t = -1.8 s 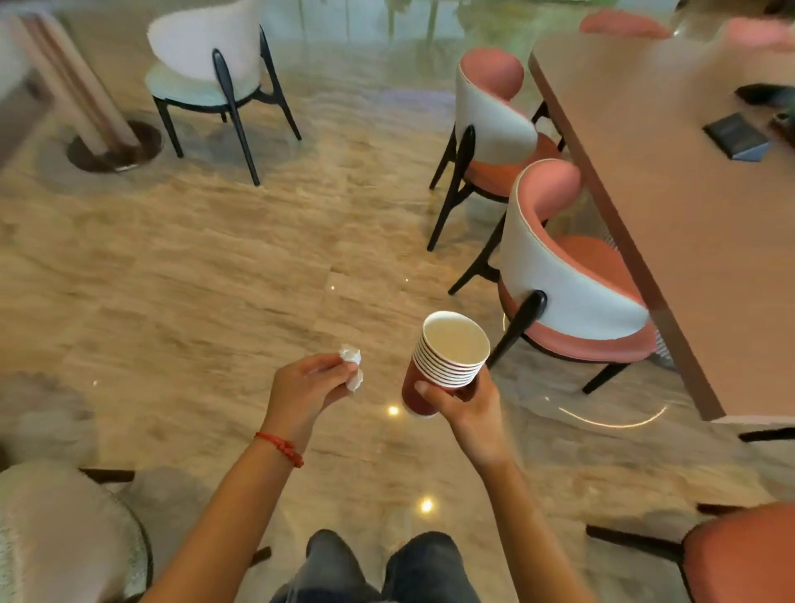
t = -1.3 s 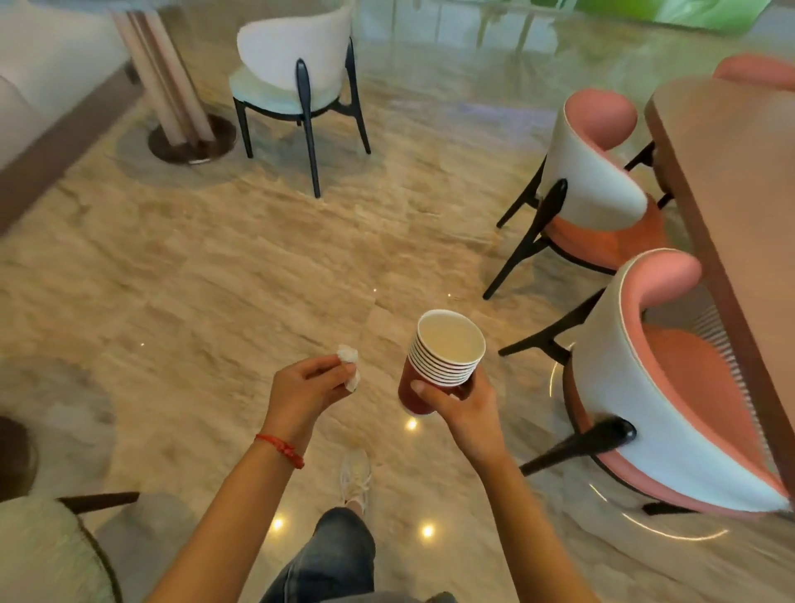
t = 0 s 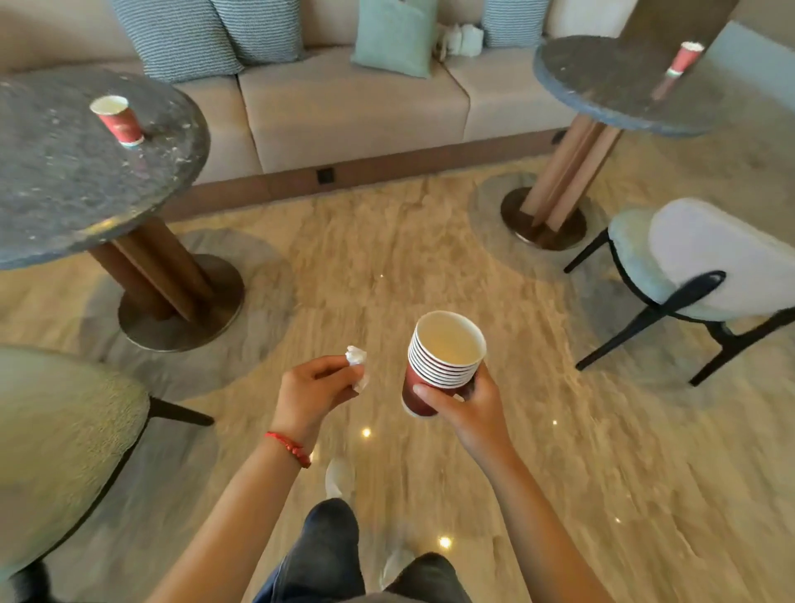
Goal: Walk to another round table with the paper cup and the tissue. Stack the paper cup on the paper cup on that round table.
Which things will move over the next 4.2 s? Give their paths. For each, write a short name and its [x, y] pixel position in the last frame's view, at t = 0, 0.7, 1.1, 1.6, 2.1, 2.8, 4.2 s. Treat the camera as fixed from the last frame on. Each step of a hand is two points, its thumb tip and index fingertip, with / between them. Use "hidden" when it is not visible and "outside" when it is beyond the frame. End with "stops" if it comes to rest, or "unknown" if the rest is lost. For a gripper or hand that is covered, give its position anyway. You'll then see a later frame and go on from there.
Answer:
stack of red paper cups: [443, 358] [335, 182] [322, 141] [285, 82] [229, 43] [140, 47] [123, 136]
crumpled white tissue: [358, 366] [272, 196] [273, 159] [245, 100] [199, 64] [132, 76] [119, 143]
left hand: [360, 366]/[362, 362] [274, 197]/[273, 191] [274, 159]/[275, 158] [245, 101]/[245, 97] [199, 65]/[197, 59] [132, 78]/[128, 71] [120, 144]/[113, 140]
right hand: [414, 390]/[437, 349] [314, 198]/[333, 181] [306, 152]/[321, 143] [275, 92]/[285, 86] [221, 51]/[229, 48] [156, 61]/[136, 50] [141, 151]/[116, 135]

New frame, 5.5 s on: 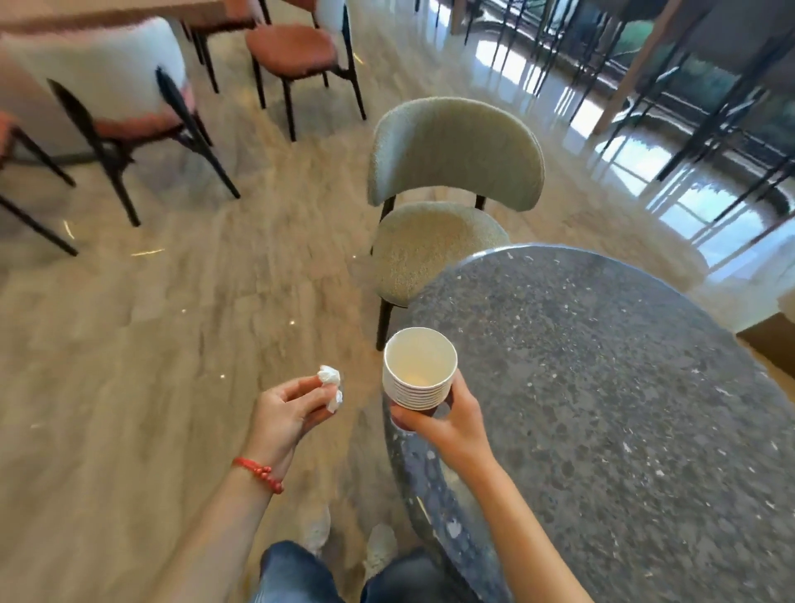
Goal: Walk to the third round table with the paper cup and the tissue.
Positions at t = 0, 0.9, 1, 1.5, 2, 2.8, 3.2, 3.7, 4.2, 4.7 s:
stack of red paper cups: [419, 370] outside outside outside outside outside outside outside outside outside
crumpled white tissue: [332, 385] outside outside outside outside outside outside outside outside outside
red paper cup: [411, 415] outside outside outside outside outside outside outside outside outside
left hand: [336, 390]/[336, 381] outside outside outside outside outside outside outside outside outside
right hand: [392, 413]/[422, 363] outside outside outside outside outside outside outside outside outside

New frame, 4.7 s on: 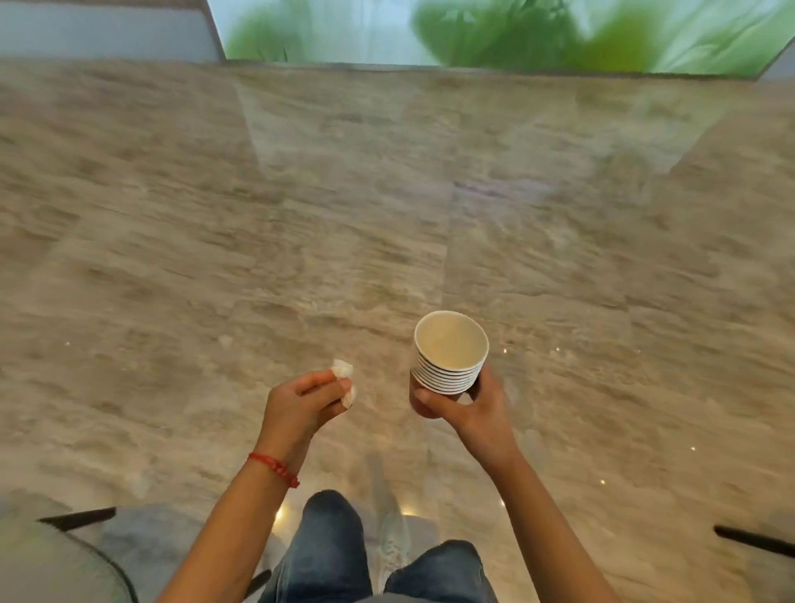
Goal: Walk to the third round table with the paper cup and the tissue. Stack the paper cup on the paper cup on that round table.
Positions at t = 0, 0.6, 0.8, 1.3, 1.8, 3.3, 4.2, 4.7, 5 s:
stack of red paper cups: [448, 354] [289, 172] [222, 154] [41, 124] outside outside outside outside outside
crumpled white tissue: [344, 380] [224, 217] [169, 205] [18, 182] outside outside outside outside outside
red paper cup: [427, 402] [282, 207] [223, 188] [66, 147] outside outside outside hidden hidden
left hand: [347, 383]/[347, 370] [225, 218]/[225, 211] [170, 202]/[171, 203] [20, 180]/[21, 180] outside outside outside outside outside
right hand: [417, 395]/[441, 352] [272, 206]/[287, 168] [211, 188]/[222, 151] [48, 144]/[40, 127] outside outside outside outside outside

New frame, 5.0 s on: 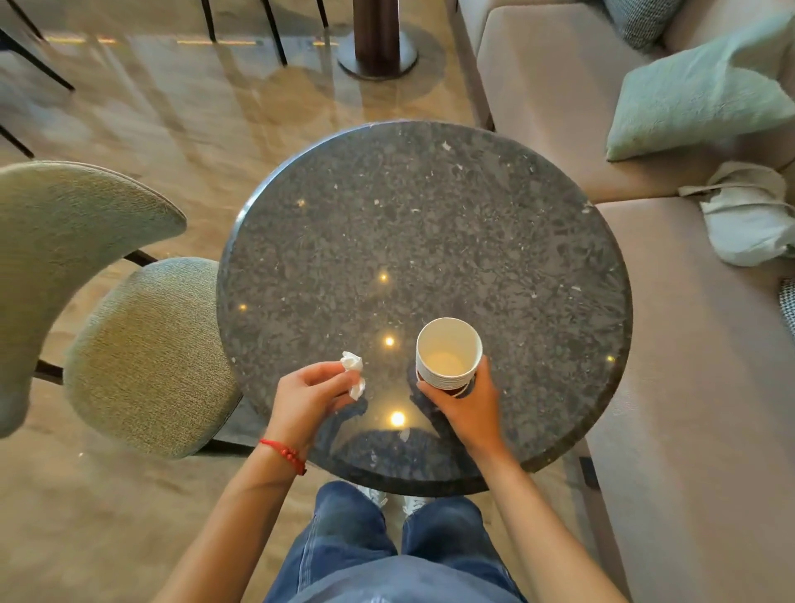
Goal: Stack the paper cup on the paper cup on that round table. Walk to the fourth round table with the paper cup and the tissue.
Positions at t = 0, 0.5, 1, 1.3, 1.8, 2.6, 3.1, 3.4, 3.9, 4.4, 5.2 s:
stack of red paper cups: [448, 353] [442, 360] [369, 375] [240, 470] outside outside outside outside outside outside outside
crumpled white tissue: [354, 373] [344, 386] [277, 443] [167, 563] outside outside outside outside outside outside outside
red paper cup: [422, 390] [398, 407] [372, 425] [263, 520] outside outside outside outside outside outside outside
left hand: [358, 374]/[358, 366] [346, 388]/[347, 379] [283, 444]/[276, 436] [175, 560]/[166, 552] outside outside outside outside outside outside outside
right hand: [416, 385]/[454, 343] [411, 392]/[444, 348] [357, 430]/[366, 371] [249, 538]/[238, 469] outside outside outside outside outside outside outside

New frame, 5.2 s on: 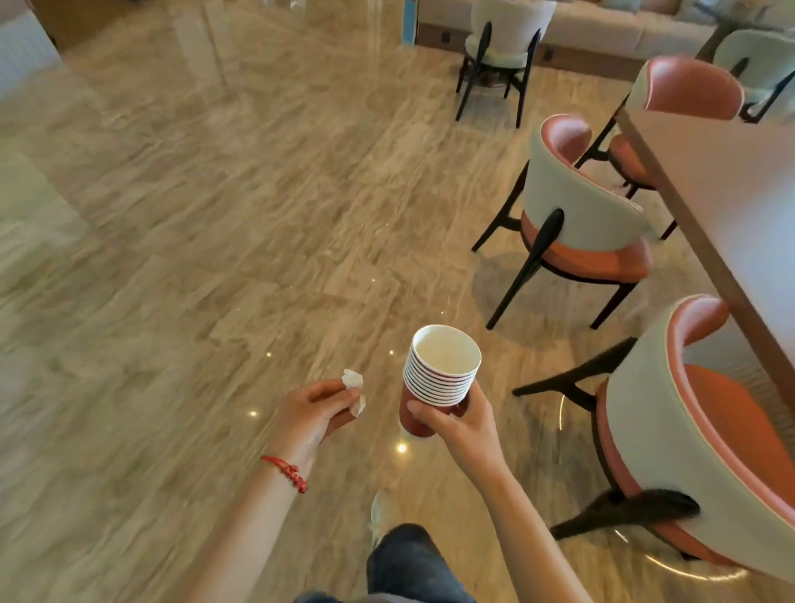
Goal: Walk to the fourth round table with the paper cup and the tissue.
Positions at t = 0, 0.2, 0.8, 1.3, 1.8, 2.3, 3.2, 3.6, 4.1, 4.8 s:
stack of red paper cups: [441, 367] [433, 263] [397, 109] [413, 57] [419, 20] outside outside outside outside outside
crumpled white tissue: [354, 390] [359, 285] [348, 119] [376, 69] [391, 30] outside outside outside outside outside
red paper cup: [420, 418] [417, 303] [383, 131] [403, 73] [411, 33] outside outside outside outside outside
left hand: [357, 392]/[362, 389] [361, 288]/[365, 281] [350, 124]/[351, 119] [377, 71]/[378, 67] [392, 30]/[392, 28] outside outside outside outside outside
right hand: [409, 406]/[433, 368] [407, 296]/[428, 265] [379, 126]/[391, 115] [399, 69]/[410, 59] [408, 30]/[417, 24] outside outside outside outside outside

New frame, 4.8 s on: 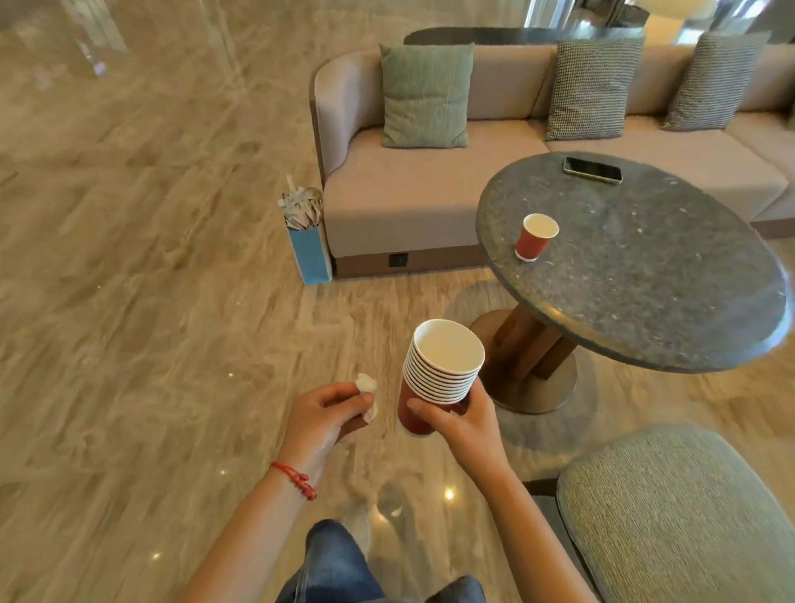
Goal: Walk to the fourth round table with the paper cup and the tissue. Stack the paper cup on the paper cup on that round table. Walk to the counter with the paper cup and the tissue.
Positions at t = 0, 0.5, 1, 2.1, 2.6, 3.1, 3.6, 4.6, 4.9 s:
stack of red paper cups: [442, 363] [512, 277] [570, 210] [573, 206] [547, 232] [589, 198] [597, 179] [440, 199] [324, 154]
crumpled white tissue: [368, 395] [437, 278] [505, 214] [530, 185] [527, 191] [554, 166] [550, 167] [391, 182] [278, 149]
red paper cup: [419, 414] [480, 305] [538, 230] hidden hidden hidden hidden hidden hidden
red paper cup: [535, 237] [535, 237] [535, 237] [535, 237] [541, 224] [548, 208] [549, 194] [398, 228] [296, 188]
left hand: [370, 397]/[372, 389] [439, 281]/[441, 273] [506, 214]/[509, 209] [530, 187]/[535, 183] [527, 194]/[534, 189] [554, 168]/[560, 163] [550, 169]/[559, 164] [393, 182]/[399, 180] [278, 148]/[285, 149]
right hand: [409, 405]/[436, 363] [476, 294]/[506, 278] [534, 225]/[564, 209] [538, 206]/[574, 206] [518, 226]/[557, 232] [552, 194]/[590, 198] [554, 167]/[592, 189] [393, 205]/[438, 205] [283, 167]/[324, 160]

